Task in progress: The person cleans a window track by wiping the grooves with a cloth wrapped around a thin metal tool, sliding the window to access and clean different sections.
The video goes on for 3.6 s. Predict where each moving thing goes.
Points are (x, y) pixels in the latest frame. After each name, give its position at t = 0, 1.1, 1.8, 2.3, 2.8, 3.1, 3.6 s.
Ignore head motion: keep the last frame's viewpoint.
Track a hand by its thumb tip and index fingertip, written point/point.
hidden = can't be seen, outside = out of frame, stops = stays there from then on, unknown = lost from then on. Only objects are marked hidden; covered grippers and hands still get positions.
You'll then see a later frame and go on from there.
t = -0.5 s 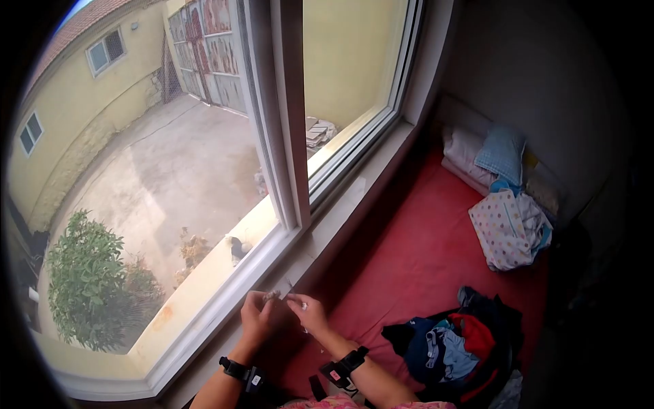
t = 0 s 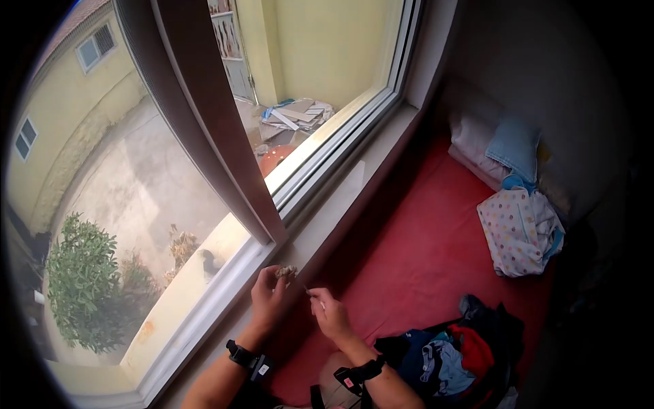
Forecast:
small dirty cloth: (286, 273) (307, 271) (341, 154) (292, 210) (310, 215) (288, 222) (319, 201)
thin metal tool: (318, 303) (319, 275) (347, 161) (305, 217) (327, 222) (298, 226) (324, 203)
left hand: (283, 278)/(280, 270) (290, 303)/(295, 284) (260, 334)/(257, 313) stops
right hand: (313, 298)/(309, 292) (307, 271)/(306, 264) (336, 155)/(339, 152) (288, 210)/(293, 205) (308, 221)/(308, 216) (290, 227)/(287, 217) (315, 205)/(317, 198)

